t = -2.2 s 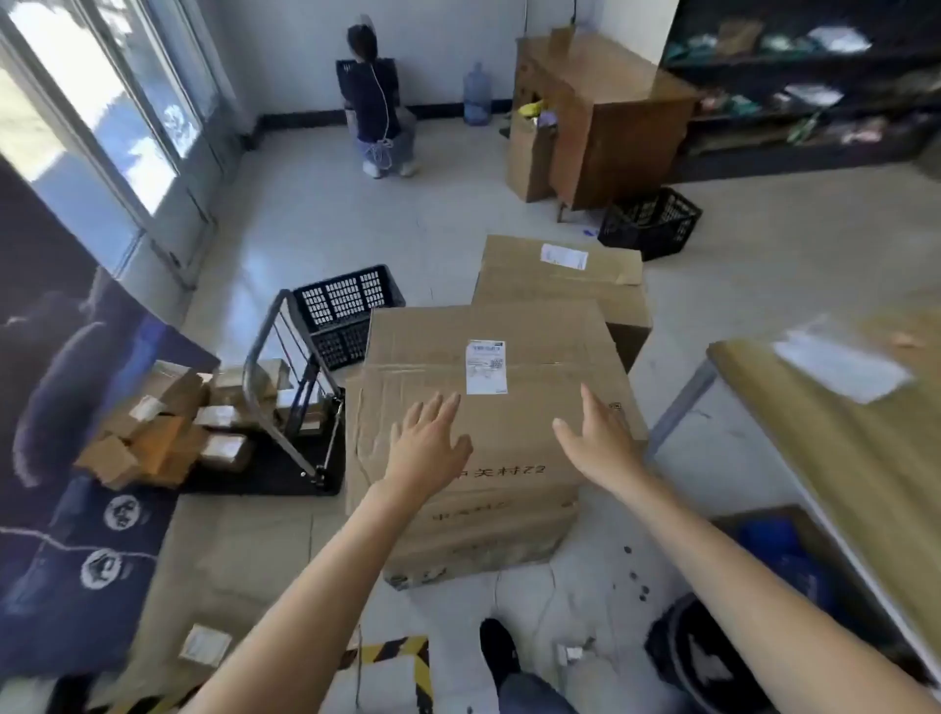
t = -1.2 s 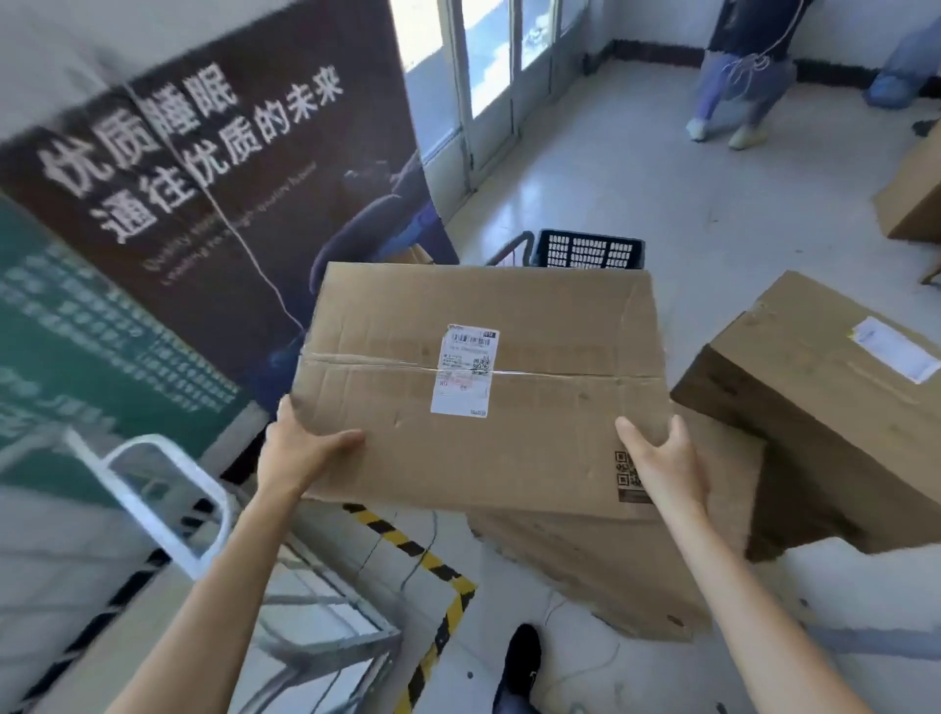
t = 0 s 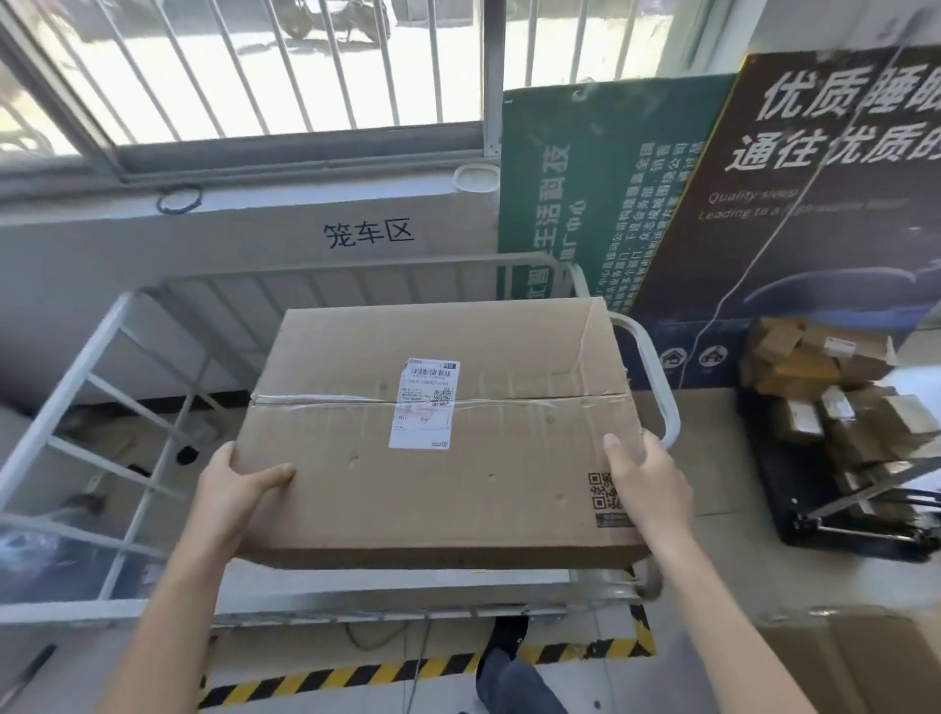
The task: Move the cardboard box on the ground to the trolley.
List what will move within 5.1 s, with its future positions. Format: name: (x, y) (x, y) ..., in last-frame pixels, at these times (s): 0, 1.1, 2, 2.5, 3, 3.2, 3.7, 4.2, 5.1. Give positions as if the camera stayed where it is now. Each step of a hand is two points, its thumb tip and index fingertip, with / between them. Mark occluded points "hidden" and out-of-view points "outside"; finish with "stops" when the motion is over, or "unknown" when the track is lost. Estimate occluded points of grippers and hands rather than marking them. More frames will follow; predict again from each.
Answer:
brown cardboard box with white label and QR code: (438, 427) (470, 479) (482, 409) stops
brown cardboard box with pink-stamped label: (875, 670) (875, 670) (875, 670) (875, 670) (875, 670) (875, 670) (875, 670) (875, 670) outside
left hand: (292, 470)/(255, 449) (412, 501)/(391, 494) (458, 442)/(446, 418) (467, 426)/(459, 412) (484, 395)/(474, 374) (520, 422)/(513, 394) (752, 605)/(766, 554) outside outside
right hand: (613, 434)/(622, 434) (529, 500)/(547, 482) (512, 451)/(521, 426) (497, 431)/(505, 412) (500, 398)/(517, 384) (536, 431)/(559, 414) (774, 698)/(827, 687) outside outside

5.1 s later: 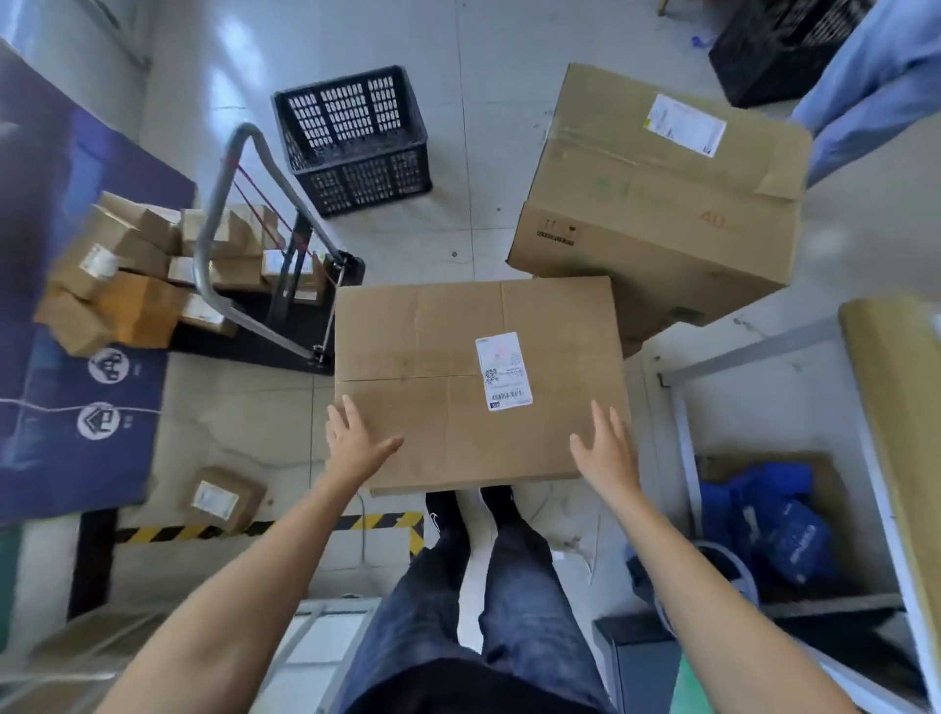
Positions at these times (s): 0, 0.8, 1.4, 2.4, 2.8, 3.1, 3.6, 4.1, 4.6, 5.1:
brown cardboard box with pink-stamped label: (479, 383) (321, 436) outside outside outside outside outside outside stops
left hand: (404, 439)/(345, 396) (134, 642)/(91, 666) outside outside outside outside outside outside outside outside
right hand: (575, 436)/(596, 404) (449, 430)/(481, 358) outside outside outside outside outside/(262, 710) outside outside outside

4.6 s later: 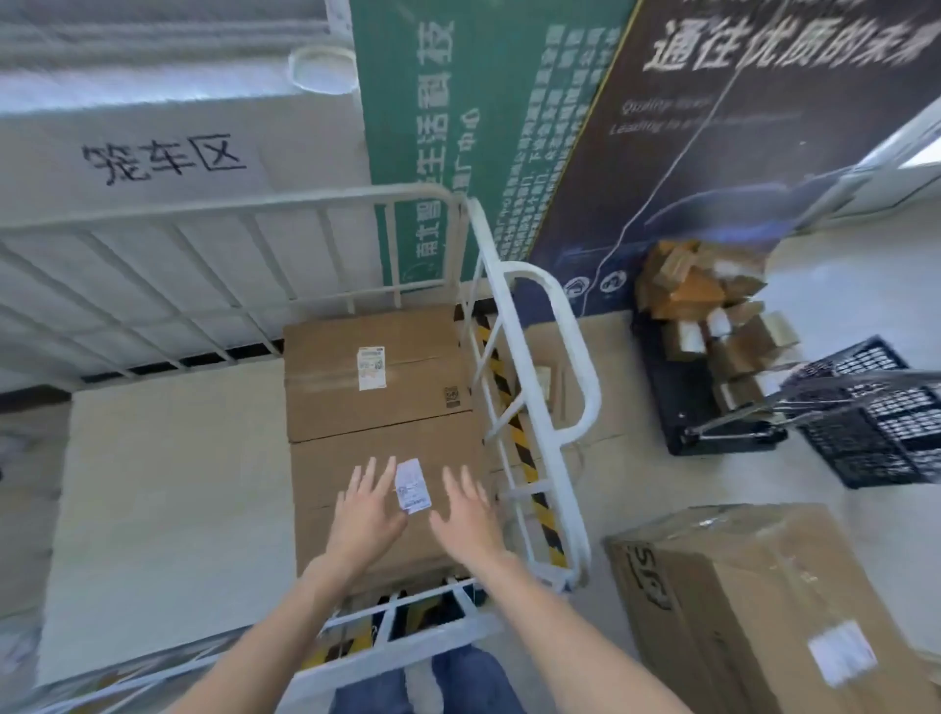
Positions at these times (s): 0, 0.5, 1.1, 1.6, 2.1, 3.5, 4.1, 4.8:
brown cardboard box with clear-taped seam: (801, 618) (801, 618) (801, 618) (801, 618) (801, 618) (812, 431) (308, 591) (164, 501)
left hand: (405, 508)/(391, 454) (567, 574)/(580, 505) outside outside/(925, 688) (842, 634)/(804, 569) (717, 472)/(632, 418) outside outside
right hand: (432, 509)/(450, 465) (609, 586)/(651, 549) outside outside outside outside (529, 632)/(601, 528) (330, 505)/(417, 450)

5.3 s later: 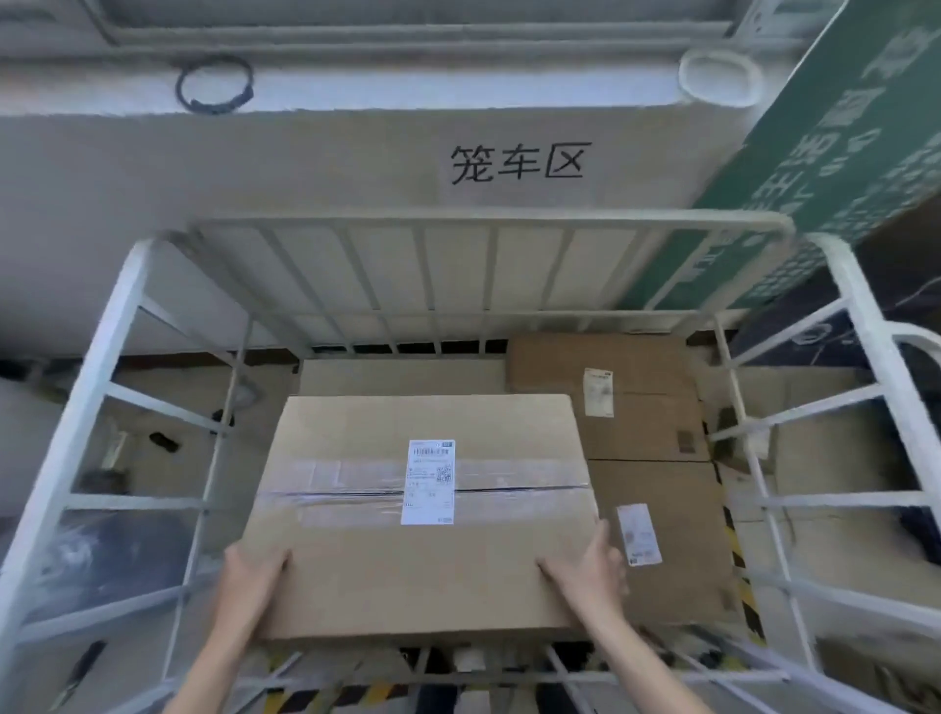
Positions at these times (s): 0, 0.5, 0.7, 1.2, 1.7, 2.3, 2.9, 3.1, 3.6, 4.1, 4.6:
brown cardboard box with clear-taped seam: (426, 508) (400, 489) (405, 500) (410, 465) (414, 393) stops
left hand: (285, 551)/(257, 554) (311, 510)/(288, 522) (332, 527)/(308, 518) (386, 523)/(359, 485) (392, 455)/(372, 418) (469, 501)/(461, 463) outside/(789, 649) outside outside outside outside
right hand: (536, 551)/(607, 520) (475, 510)/(522, 484) (479, 530)/(505, 495) (470, 527)/(475, 483) (469, 458)/(472, 420) (525, 524)/(534, 479) outside outside outside outside outside

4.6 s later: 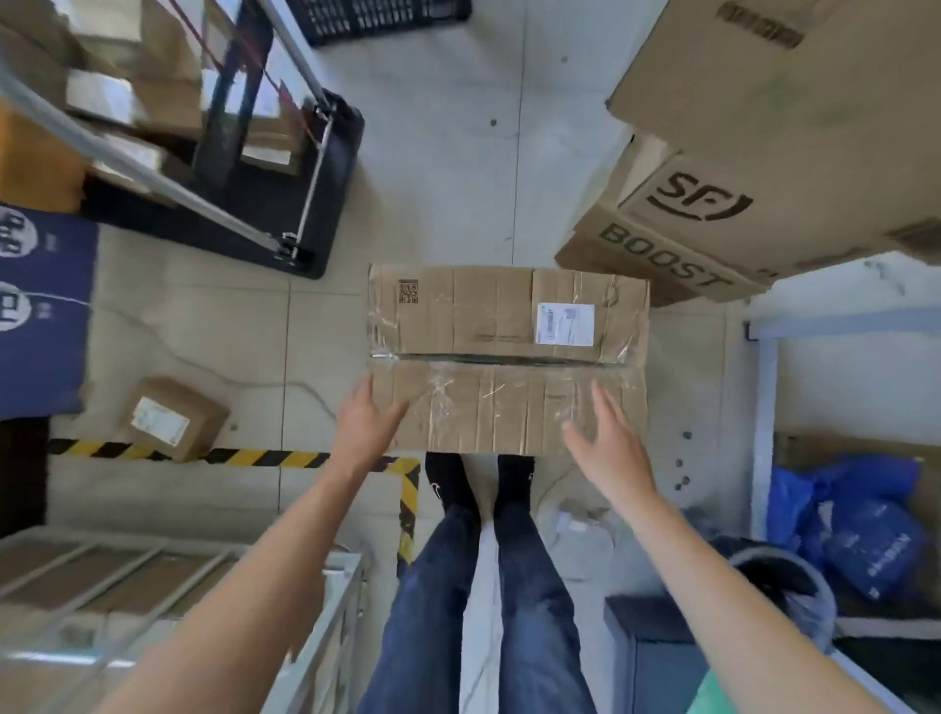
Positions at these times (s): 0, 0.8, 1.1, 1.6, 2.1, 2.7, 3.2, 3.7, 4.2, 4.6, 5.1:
crumpled, heavily taped SF cardboard box: (507, 361) (502, 347) (453, 316) outside hidden hidden outside outside outside outside outside
left hand: (408, 400)/(369, 374) (405, 364)/(342, 316) (302, 367)/(189, 305) unknown
right hand: (567, 421)/(595, 377) (608, 379)/(654, 331) (618, 331)/(677, 248) unknown

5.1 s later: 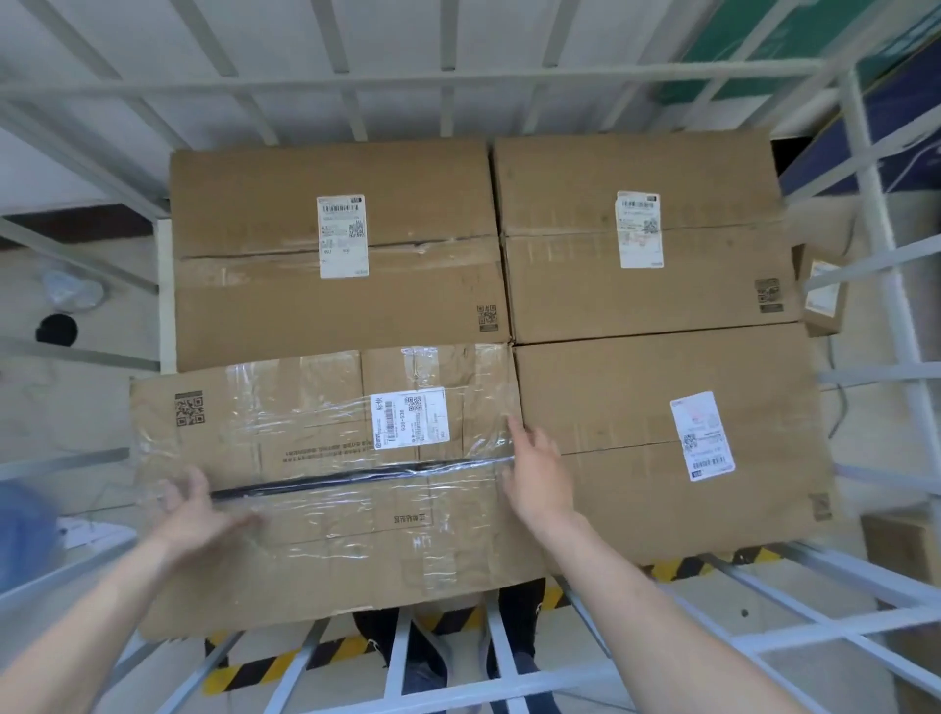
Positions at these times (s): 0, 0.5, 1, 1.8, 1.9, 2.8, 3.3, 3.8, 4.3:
crumpled, heavily taped SF cardboard box: (335, 483) (355, 524) (355, 524) hidden hidden hidden hidden hidden hidden
left hand: (256, 508)/(195, 467) outside/(509, 610) unknown
right hand: (510, 469)/(515, 412) (685, 674)/(674, 567) unknown

